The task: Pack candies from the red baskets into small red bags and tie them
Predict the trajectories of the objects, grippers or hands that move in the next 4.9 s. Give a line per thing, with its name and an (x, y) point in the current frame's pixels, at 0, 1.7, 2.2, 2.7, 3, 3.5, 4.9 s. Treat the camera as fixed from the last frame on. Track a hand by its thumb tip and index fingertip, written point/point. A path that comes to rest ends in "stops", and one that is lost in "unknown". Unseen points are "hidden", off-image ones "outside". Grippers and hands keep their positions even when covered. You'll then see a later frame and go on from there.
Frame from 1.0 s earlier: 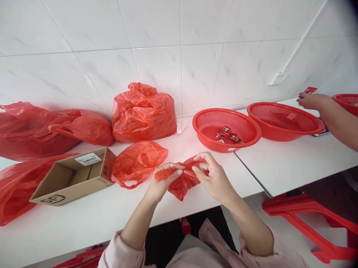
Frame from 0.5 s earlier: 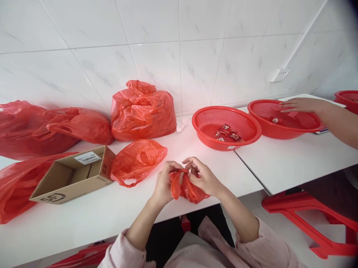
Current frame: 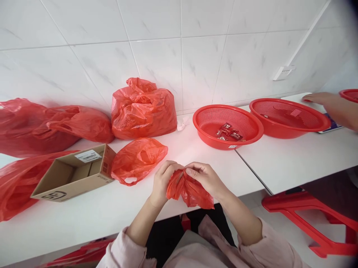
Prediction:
open red plastic bag: (139, 159) (139, 159) (139, 159) (139, 159) (142, 158) (173, 176) (187, 175)
right hand: (186, 169)/(183, 173) (193, 190)/(192, 179) (191, 190)/(191, 183) (191, 189)/(188, 183) (190, 184)/(187, 181) (179, 175)/(177, 170) (226, 133)/(219, 132)

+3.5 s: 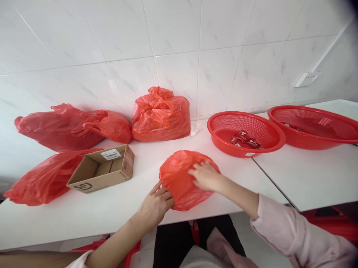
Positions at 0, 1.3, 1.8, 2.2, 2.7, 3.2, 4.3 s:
open red plastic bag: (187, 179) (202, 180) (219, 193) (219, 190) stops
dark red snack packet: hidden hidden (238, 148) (217, 166) (212, 169) (200, 170) (176, 149)
left hand: (166, 201)/(170, 208) (175, 182)/(182, 172) (188, 178)/(191, 168) (191, 173)/(190, 163) (189, 173)/(187, 162) (188, 167)/(190, 167) (172, 154)/(174, 153)
right hand: (193, 179)/(191, 174) (243, 139)/(235, 138) (240, 153)/(233, 148) (222, 159)/(218, 165) (218, 167)/(210, 170) (213, 165)/(201, 166) (186, 124)/(190, 127)

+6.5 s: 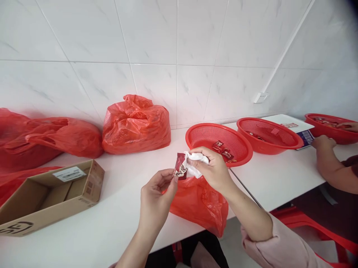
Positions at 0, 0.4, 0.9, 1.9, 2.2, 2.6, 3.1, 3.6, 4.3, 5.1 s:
dark red snack packet: (181, 167) (173, 174) (176, 173) (180, 175) (185, 169) (185, 178) (62, 202) stops
crumpled white tissue: (195, 164) (192, 163) (193, 172) (208, 181) (206, 179) (206, 186) (203, 186) (177, 183) (177, 182) (189, 146)
left hand: (180, 175)/(178, 172) (166, 165)/(177, 163) (172, 170)/(178, 162) (169, 167)/(180, 161) (173, 171)/(178, 159) (172, 180)/(169, 162) (93, 183)/(90, 171) (170, 178)/(166, 163) (180, 179)/(178, 171) (124, 174)/(137, 159)
right hand: (189, 160)/(188, 155) (192, 158)/(188, 154) (183, 167)/(190, 169) (193, 167)/(186, 161) (196, 176)/(194, 157) (203, 178)/(195, 167) (206, 169)/(196, 169) (190, 184)/(179, 177) (190, 186)/(183, 172) (185, 139)/(188, 148)

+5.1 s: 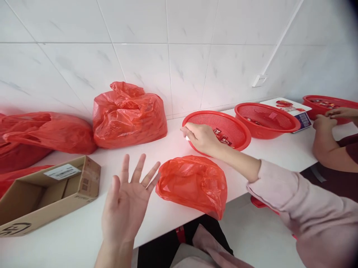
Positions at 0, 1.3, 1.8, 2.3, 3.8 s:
open red plastic bag: (193, 185) hidden hidden hidden (197, 192)
handful of red wrapped candies: (223, 138) (222, 133) (224, 134) (221, 126) (192, 176)
right hand: (181, 128)/(185, 138) (222, 146)/(216, 135) (224, 147)/(221, 140) (212, 138)/(205, 138) (192, 176)/(189, 178)

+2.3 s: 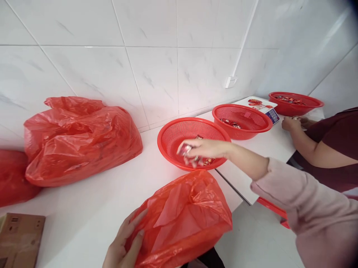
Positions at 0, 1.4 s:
handful of red wrapped candies: (190, 155) (166, 228)
right hand: (188, 158)/(181, 158) (167, 216)/(164, 220)

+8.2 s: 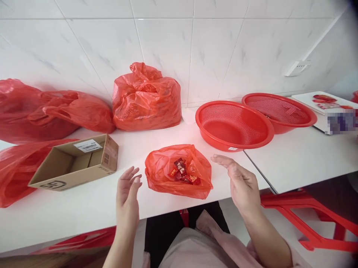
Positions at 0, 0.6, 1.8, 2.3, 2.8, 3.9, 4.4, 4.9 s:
dark red snack packet: (87, 168) (87, 168) (87, 168) (87, 168) (87, 168) hidden hidden (183, 105)
crumpled white tissue: hidden hidden (197, 107) (195, 102) (193, 99) (162, 176) (303, 177) (331, 171)
red plastic basket: (234, 126) (234, 126) (253, 143) stops
small cardboard box: (77, 163) (77, 163) (77, 163) (77, 163) (77, 163) (77, 163) (135, 126) (190, 92)
left hand: (138, 177)/(135, 168) (150, 187)/(148, 189) (125, 165)/(123, 159) unknown
right hand: (232, 164)/(217, 167) (214, 171)/(209, 159) (224, 135)/(220, 130) unknown

